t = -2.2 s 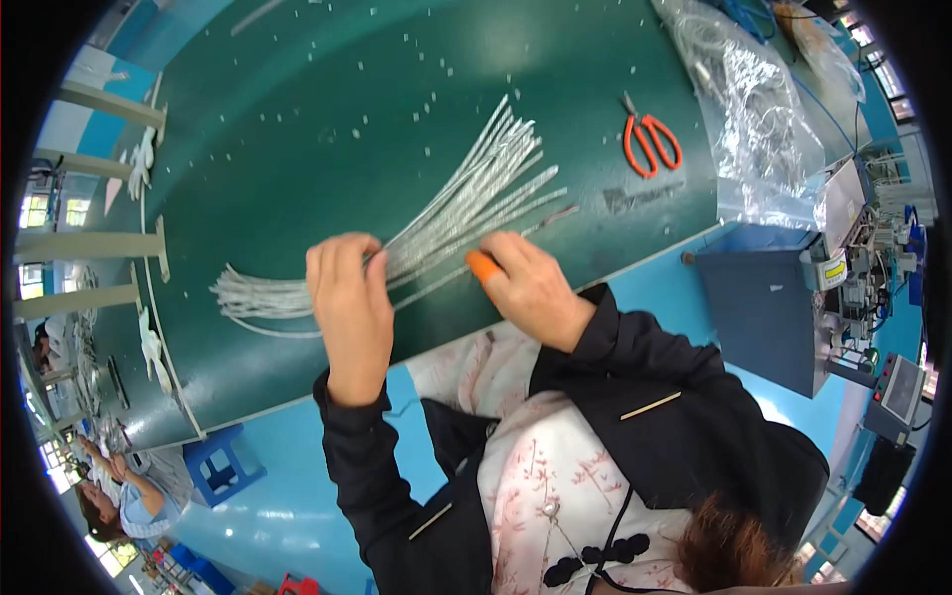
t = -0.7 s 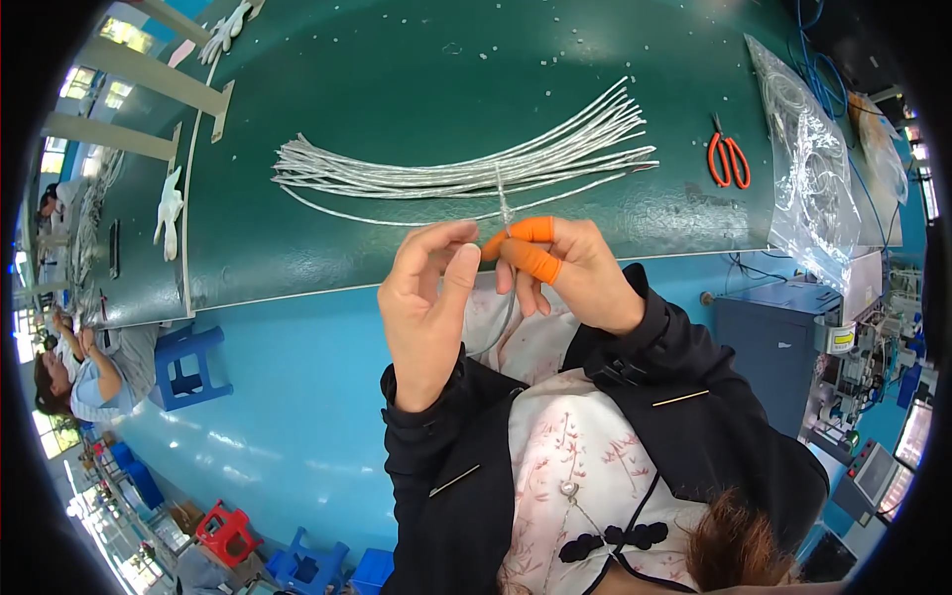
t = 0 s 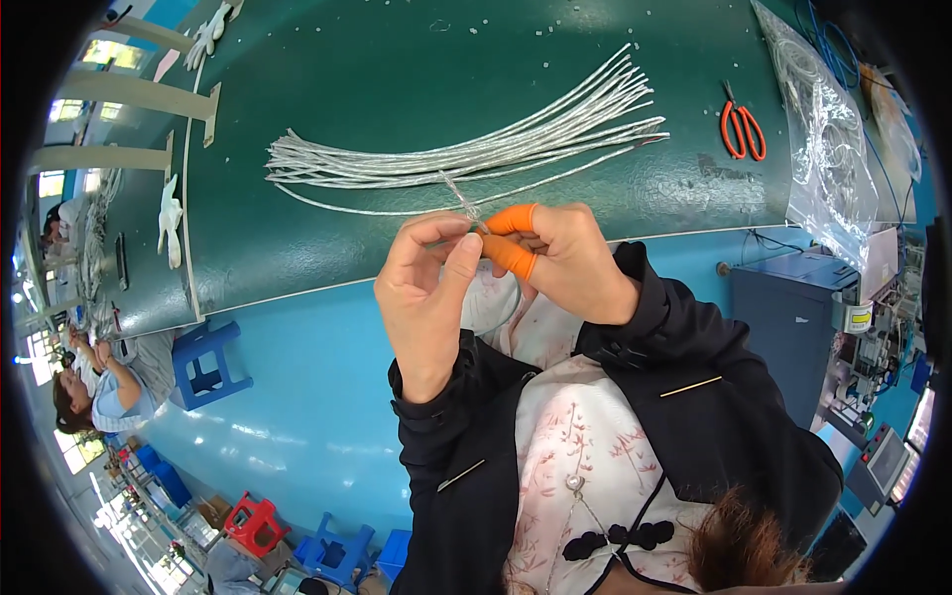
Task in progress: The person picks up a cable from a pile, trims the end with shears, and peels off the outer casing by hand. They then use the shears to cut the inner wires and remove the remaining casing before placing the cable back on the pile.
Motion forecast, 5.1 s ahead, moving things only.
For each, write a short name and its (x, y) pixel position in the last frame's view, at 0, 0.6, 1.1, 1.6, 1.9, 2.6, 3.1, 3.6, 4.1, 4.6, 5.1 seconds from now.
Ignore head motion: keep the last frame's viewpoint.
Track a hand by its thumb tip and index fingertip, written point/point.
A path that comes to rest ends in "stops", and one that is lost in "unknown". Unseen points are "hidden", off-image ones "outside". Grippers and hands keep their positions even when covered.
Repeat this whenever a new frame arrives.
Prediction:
silver braided cable: (503, 283) (516, 283) (503, 239) (524, 255) (526, 259) (536, 261) (520, 255) (505, 250) (516, 251) (513, 262) (509, 251)
left hand: (476, 243)/(463, 224) (472, 238)/(485, 224) (479, 214)/(488, 205) (510, 206)/(519, 183) (514, 213)/(516, 194) (522, 220)/(523, 196) (503, 215)/(498, 197) (492, 213)/(487, 206) (486, 207)/(484, 201) (495, 209)/(488, 200) (484, 208)/(482, 193)
right hand: (492, 246)/(486, 238) (494, 247)/(487, 254) (736, 115)/(747, 104) (740, 111)/(744, 103) (576, 166)/(563, 145) (555, 188)/(543, 184) (534, 208)/(530, 191) (526, 203)/(522, 188) (520, 199)/(512, 187) (522, 196)/(514, 184) (531, 181)/(520, 171)

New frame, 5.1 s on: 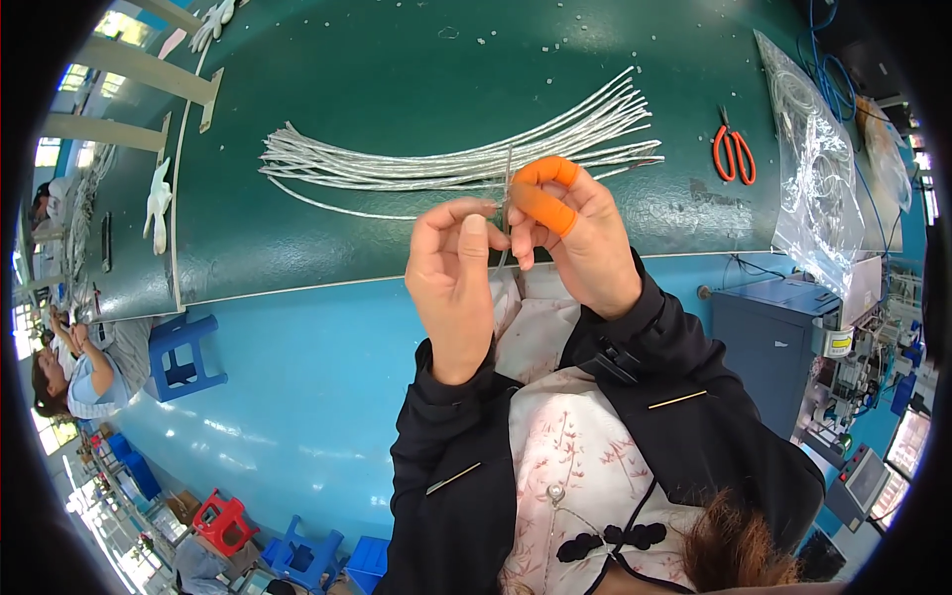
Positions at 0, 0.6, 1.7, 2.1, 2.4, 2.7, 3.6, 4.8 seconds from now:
silver braided cable: (501, 262) (496, 210) (507, 276) (511, 276) (510, 266) (514, 256) (502, 247) (490, 227)
orange-handled shears: (730, 147) (730, 147) (730, 147) (730, 147) (730, 147) (727, 147) (560, 218) (551, 223)
left hand: (479, 218)/(478, 202) (485, 217)/(488, 208) (487, 220)/(498, 216) (497, 222)/(508, 218) (484, 207)/(497, 194) (494, 194)/(504, 172) (477, 186)/(483, 164) (478, 192)/(476, 168)
right hand: (528, 194)/(518, 184) (528, 195)/(516, 183) (537, 193)/(509, 182) (550, 176)/(522, 163) (721, 138)/(724, 126) (737, 160)/(748, 150) (573, 241)/(579, 189) (560, 232)/(570, 190)

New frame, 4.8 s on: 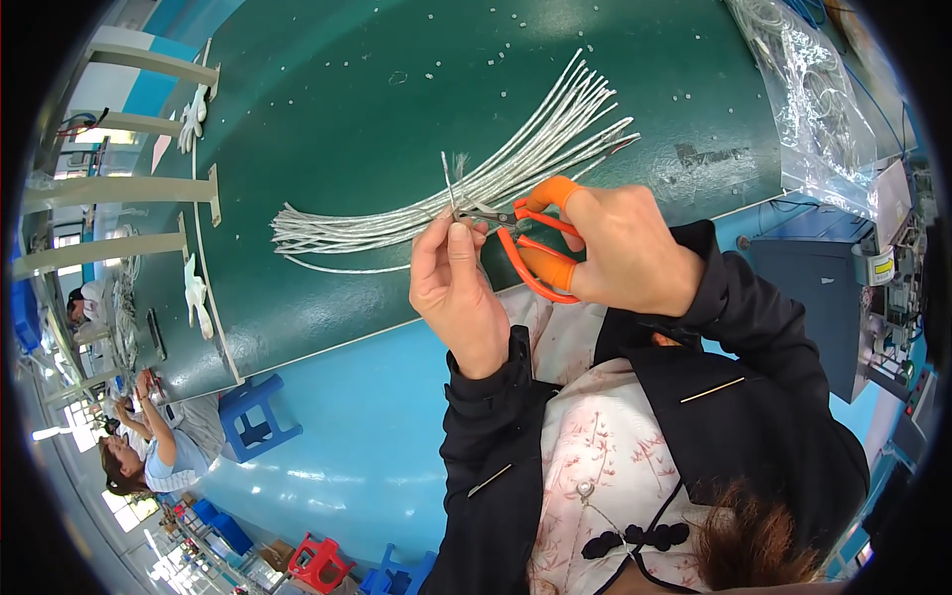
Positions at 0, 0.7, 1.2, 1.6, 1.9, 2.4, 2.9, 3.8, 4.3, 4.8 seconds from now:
silver braided cable: (479, 260) (489, 284) (474, 269) (477, 268) (479, 267) (478, 267) (483, 277) (477, 270) stops
orange-handled shears: (533, 242) (514, 211) (526, 241) (529, 239) (531, 238) (519, 240) (526, 203) (534, 240) stops
right hand: (545, 248)/(542, 206) (536, 219)/(537, 174) (541, 249)/(542, 207) (540, 249)/(546, 208) (555, 244)/(547, 202) (535, 243)/(535, 203) (540, 209)/(548, 175) (543, 244)/(548, 207) stops

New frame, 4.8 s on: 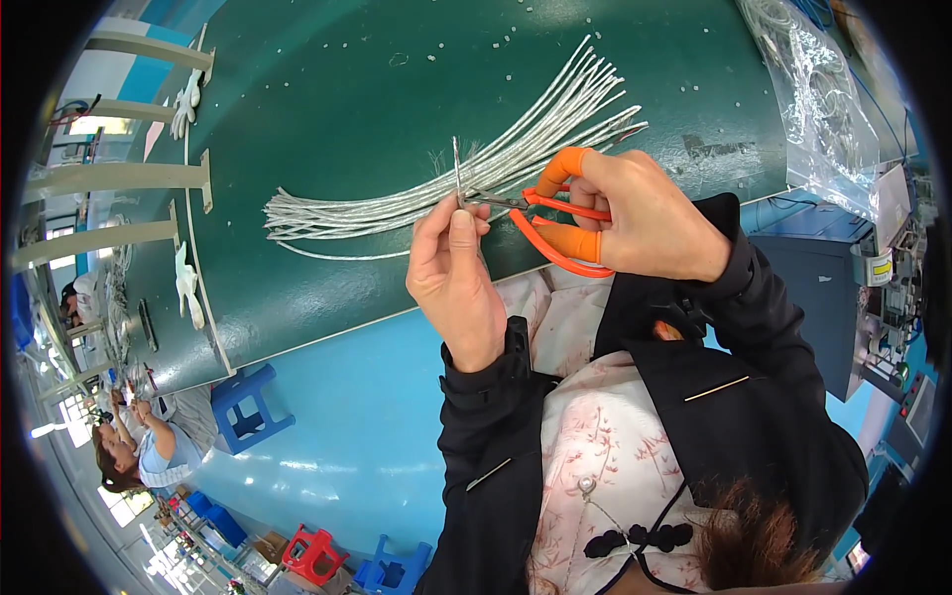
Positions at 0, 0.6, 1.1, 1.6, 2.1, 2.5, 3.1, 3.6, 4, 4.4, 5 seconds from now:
silver braided cable: (481, 256) (481, 256) (477, 257) (476, 259) (455, 244) (439, 202) (464, 262) (490, 231) (516, 262) (521, 280) (514, 289)
orange-handled shears: (550, 222) (544, 223) (521, 232) (509, 231) (515, 211) (500, 218) (551, 146) (721, 72) stops
right hand: (553, 236)/(563, 192) (552, 227)/(555, 188) (531, 239)/(532, 196) (510, 235)/(514, 214) (513, 213)/(512, 201) (501, 216)/(503, 197) (557, 141)/(557, 117) (554, 200)/(549, 178) (503, 234)/(489, 234) (501, 236)/(486, 237) (500, 263)/(483, 255)

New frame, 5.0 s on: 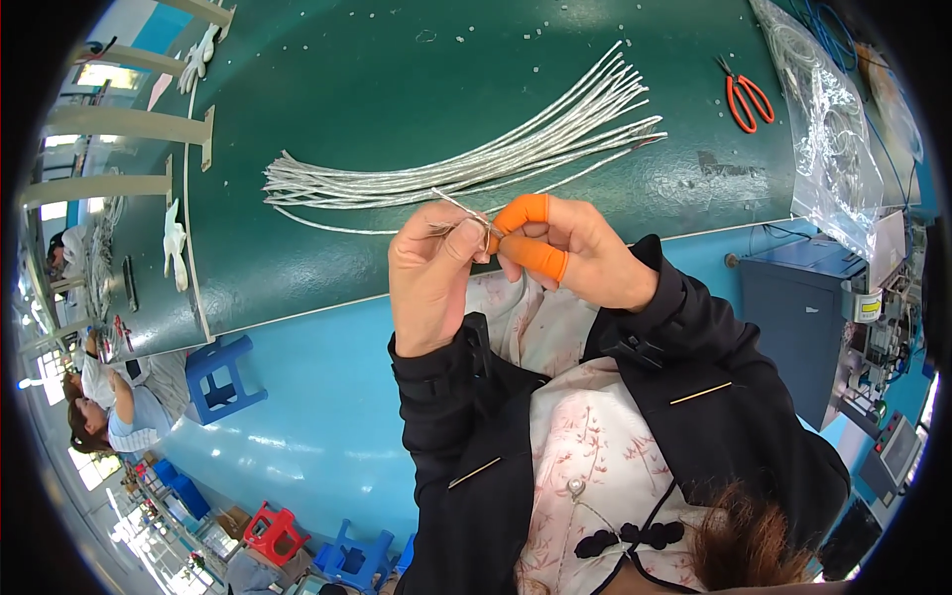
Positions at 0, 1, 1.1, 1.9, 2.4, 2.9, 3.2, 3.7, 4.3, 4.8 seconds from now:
silver braided cable: (524, 280) (491, 269) (491, 267) (522, 285) (525, 248) (535, 272) (552, 274) (544, 244) (553, 247) (572, 254)
left hand: (474, 229)/(473, 218) (501, 298)/(491, 252) (500, 294)/(490, 253) (502, 256)/(500, 249) (507, 243)/(505, 236) (515, 239)/(517, 236) (543, 260)/(547, 272) (535, 263)/(542, 265) (540, 267)/(546, 267) (558, 266)/(565, 274)
right hand: (513, 251)/(496, 241) (506, 274)/(503, 261) (506, 273)/(504, 258) (529, 229)/(515, 231) (537, 246)/(531, 219) (551, 231)/(545, 201) (557, 252)/(547, 235) (589, 230)/(573, 220) (571, 240)/(563, 224) (597, 243)/(586, 229)

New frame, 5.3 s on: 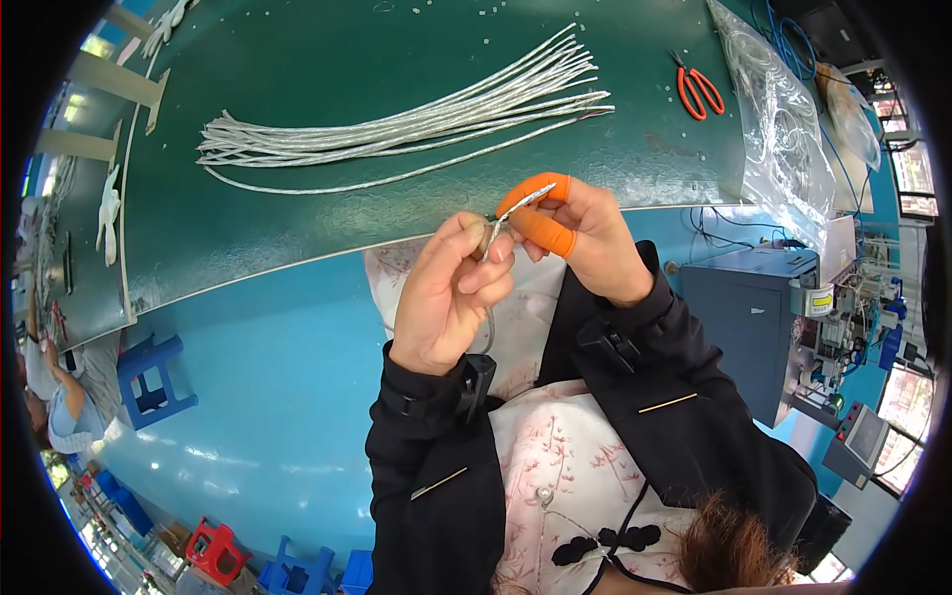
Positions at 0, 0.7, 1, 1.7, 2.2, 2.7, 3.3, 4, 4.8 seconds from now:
silver braided cable: (489, 305) (506, 221) (505, 218) (465, 297) (458, 298) (456, 290) (464, 202) (509, 303) (502, 318)
orange-handled shears: (695, 86) (695, 86) (695, 86) (696, 88) (691, 88) (680, 97) (688, 130) (555, 195) (563, 212)
left hand: (469, 227)/(474, 242) (493, 238)/(495, 243) (486, 235)/(493, 221) (436, 221)/(437, 230) (426, 217)/(418, 225) (424, 208)/(425, 213) (452, 208)/(457, 215) (489, 229)/(497, 234) (480, 236)/(479, 248)
right hand: (520, 220)/(508, 206) (514, 221)/(512, 207) (515, 219)/(516, 214) (691, 101)/(701, 82) (690, 98)/(699, 85) (689, 98)/(696, 91) (691, 124)/(673, 114) (523, 214)/(544, 176) (535, 228)/(555, 193)

